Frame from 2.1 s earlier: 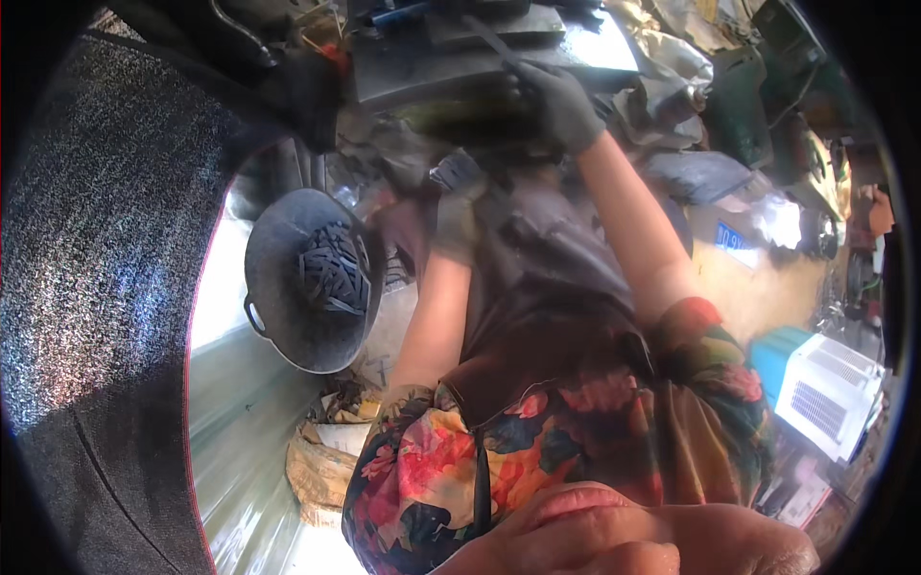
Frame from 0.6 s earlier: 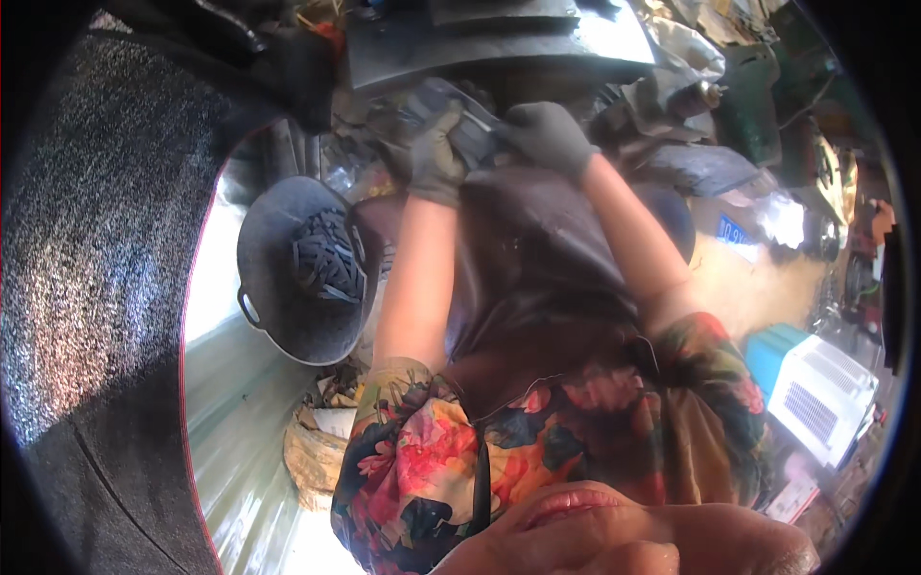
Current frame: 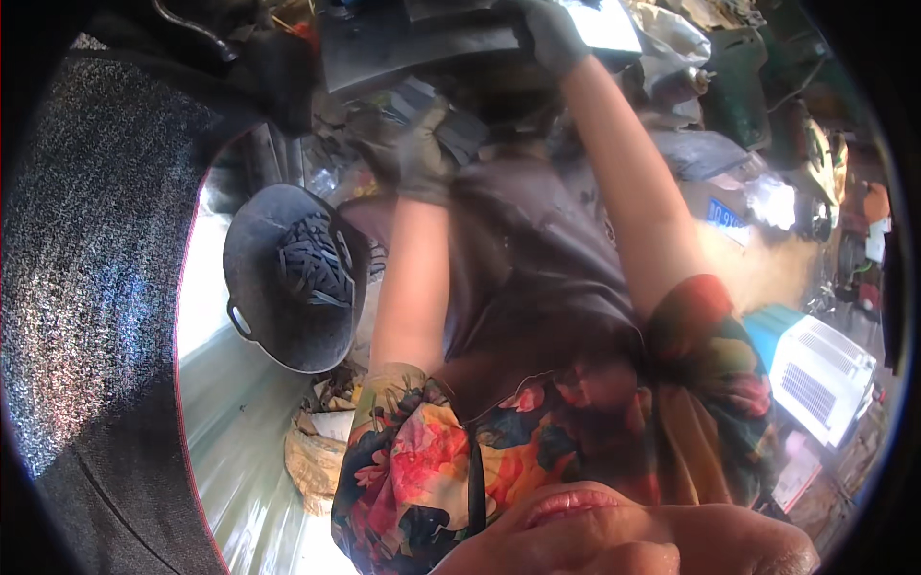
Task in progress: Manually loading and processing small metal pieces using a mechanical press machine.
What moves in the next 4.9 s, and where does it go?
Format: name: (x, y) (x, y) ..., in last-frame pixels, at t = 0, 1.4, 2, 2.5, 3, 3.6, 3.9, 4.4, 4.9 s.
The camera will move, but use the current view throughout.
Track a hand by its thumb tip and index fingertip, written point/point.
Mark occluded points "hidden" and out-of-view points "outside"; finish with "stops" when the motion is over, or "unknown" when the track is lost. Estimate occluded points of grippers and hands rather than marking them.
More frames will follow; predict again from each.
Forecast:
bunch of gray metal strips: (435, 124) (420, 126) (407, 136) (452, 127) (438, 121) (430, 122) (432, 126) (432, 126) (421, 130)
gray metal strip: hidden hidden hidden (463, 114) (460, 99) outside hidden hidden hidden
gray metal strip: hidden hidden hidden hidden hidden hidden hidden (461, 112) (491, 26)
left hand: (442, 101)/(439, 82) (425, 109)/(417, 88) (404, 116)/(415, 96) (458, 115)/(459, 88) (449, 109)/(445, 82) (442, 113)/(440, 97) (433, 111)/(438, 92) (442, 108)/(442, 85) (430, 108)/(423, 92)
right hand: outside (530, 10)/(513, 18) (645, 192)/(632, 193) (502, 132)/(505, 135) (488, 126)/(493, 114) outside outside (482, 131)/(489, 119) (509, 54)/(498, 59)

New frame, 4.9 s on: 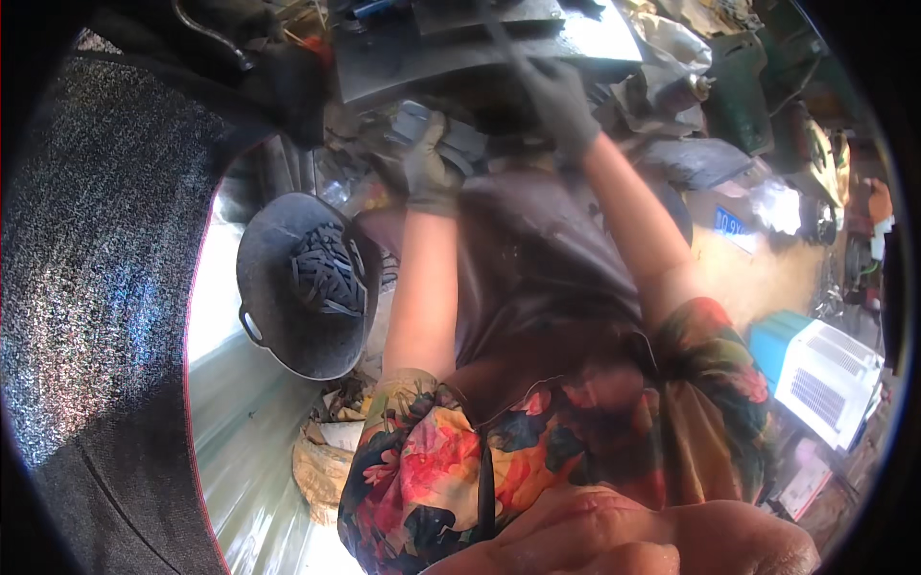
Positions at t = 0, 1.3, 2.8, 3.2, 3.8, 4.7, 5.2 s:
bunch of gray metal strips: (436, 137) (438, 136) (464, 140) (473, 139) (454, 135) (439, 138) (448, 122)
left hand: (443, 116)/(436, 101) (445, 119)/(435, 104) (468, 130)/(472, 107) (473, 128)/(479, 110) (460, 120)/(454, 96) (435, 120)/(438, 106) (469, 122)/(468, 101)
right hand: (515, 62)/(505, 68) (566, 86)/(550, 88) (633, 158)/(623, 163) (460, 103)/(466, 99) (512, 125)/(512, 117) outside/(486, 4) (462, 106)/(482, 90)

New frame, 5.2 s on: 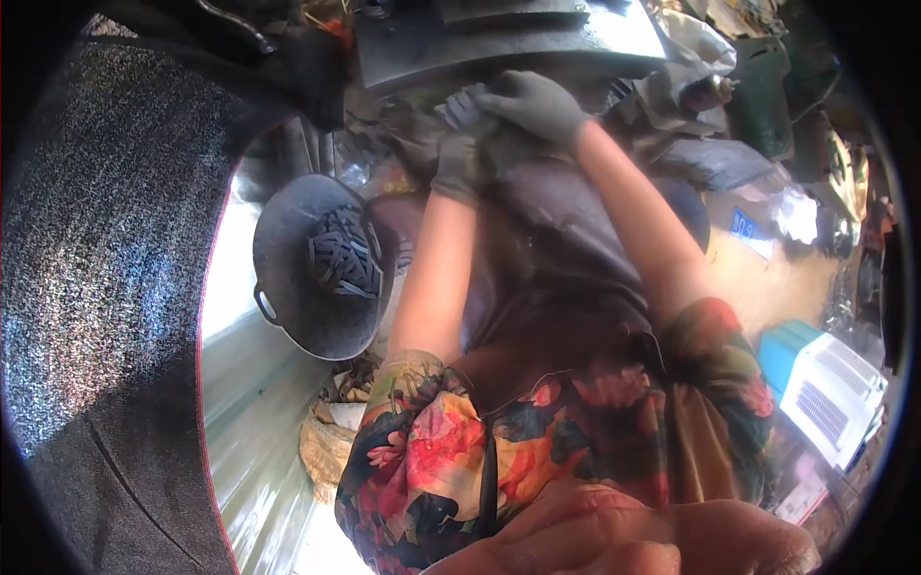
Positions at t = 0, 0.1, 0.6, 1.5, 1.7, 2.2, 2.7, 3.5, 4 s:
bunch of gray metal strips: (469, 114) (469, 118) (473, 126) (470, 127) (474, 125) (470, 128) (464, 128) (465, 135) (477, 136)
gray metal strip: hidden hidden (529, 17) hidden hidden outside outside hidden hidden
left hand: (490, 114)/(489, 93) (494, 117)/(491, 97) (484, 110)/(480, 95) (480, 111)/(485, 105) (482, 106)/(484, 99) (482, 110)/(477, 94) (469, 111)/(466, 98) (466, 128)/(468, 119) (482, 132)/(490, 118)
right hand: (484, 99)/(503, 83) (475, 88)/(492, 84) (570, 33)/(552, 23) outside outside (599, 90)/(585, 91) (555, 8)/(541, 15) (683, 234)/(665, 226) (477, 107)/(492, 102)

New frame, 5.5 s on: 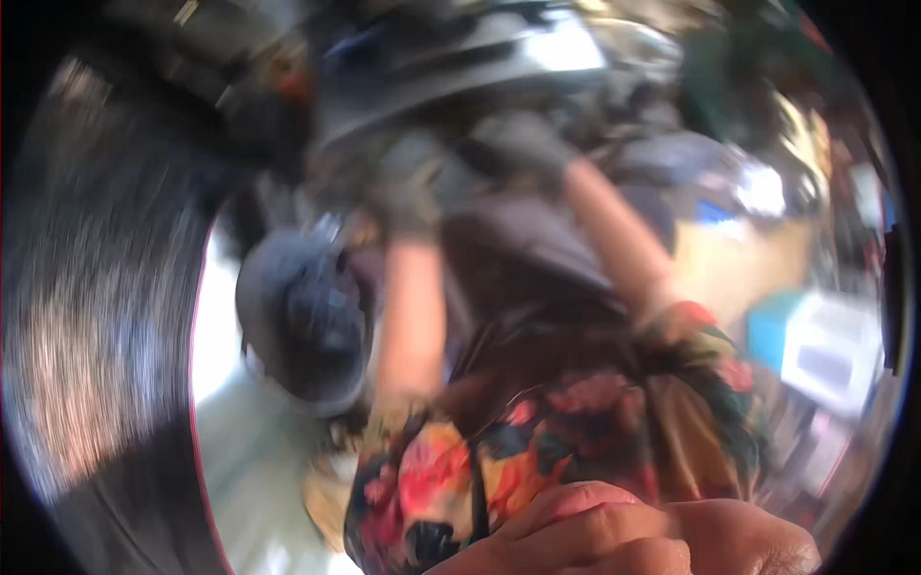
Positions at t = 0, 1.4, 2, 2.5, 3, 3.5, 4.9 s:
bunch of gray metal strips: (427, 167) (397, 179) (401, 180) (403, 178) (396, 189) (392, 190) (403, 183)
right hand: (488, 150)/(478, 147) (434, 41)/(428, 43) (507, 75)/(488, 83) (517, 116)/(502, 123) (422, 19)/(413, 31) (648, 252)/(630, 250) (423, 47)/(418, 53)

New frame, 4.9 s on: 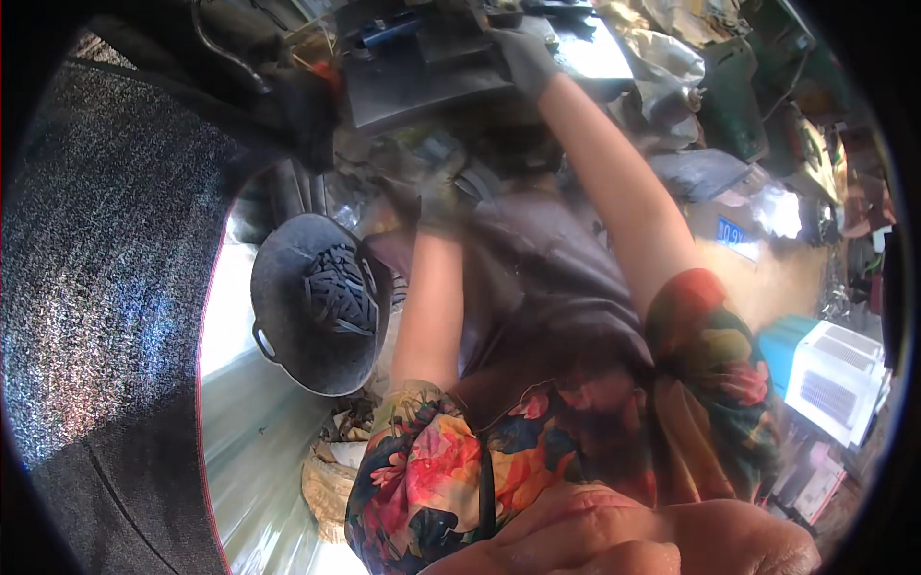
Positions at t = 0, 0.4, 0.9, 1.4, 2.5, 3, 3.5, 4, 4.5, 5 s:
bunch of gray metal strips: (455, 165) (438, 168) (439, 167) (462, 165) (441, 170) (446, 169) (456, 161) (434, 176) (427, 181) (439, 155)
gray metal strip: hidden hidden hidden (538, 60) (485, 14) hidden hidden hidden hidden hidden
left hand: (460, 153)/(461, 136) (434, 155)/(436, 135) (451, 158)/(474, 142) (469, 142)/(470, 128) (446, 153)/(445, 139) (449, 147)/(449, 133) (461, 149)/(468, 140) (434, 152)/(452, 141) (426, 166)/(438, 156) (438, 137)/(451, 128)
right hand: (489, 30)/(483, 35) (498, 45)/(483, 53) (483, 183)/(486, 167) (551, 83)/(539, 83) (550, 61)/(532, 70) (581, 127)/(565, 132) (540, 161)/(538, 160) (524, 217)/(521, 204) (536, 212)/(535, 201) (556, 246)/(555, 241)

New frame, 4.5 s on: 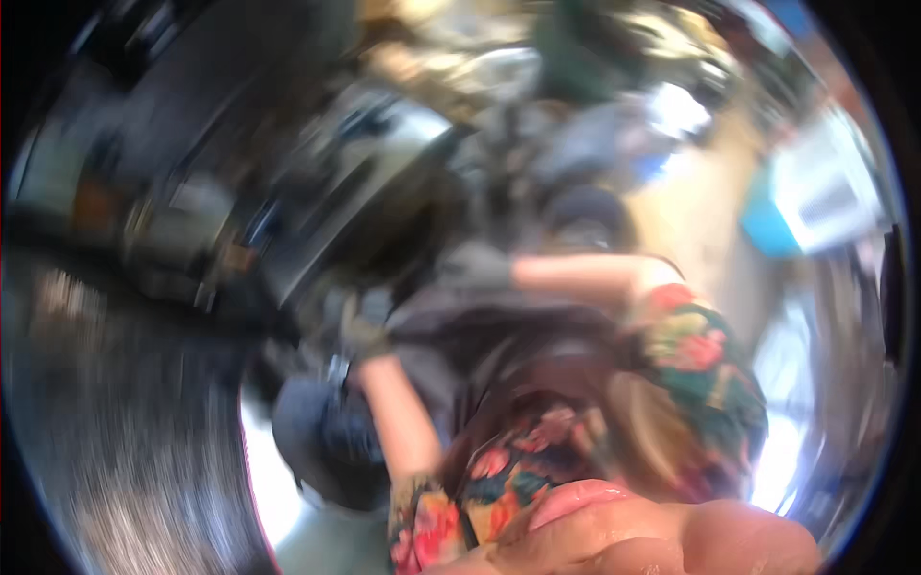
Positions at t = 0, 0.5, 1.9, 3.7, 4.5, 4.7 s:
bunch of gray metal strips: (360, 309) (362, 283) (369, 305) (337, 314) (349, 288) (351, 291)
left hand: (352, 298)/(357, 286) (353, 270)/(358, 258) (370, 289)/(372, 271) (329, 299)/(327, 289) (349, 278)/(341, 260) (349, 279)/(344, 264)
right hand: (447, 283)/(443, 275) (483, 298)/(483, 294) (371, 253)/(377, 248) (420, 304)/(424, 301) (437, 284)/(441, 283) (440, 284)/(444, 284)

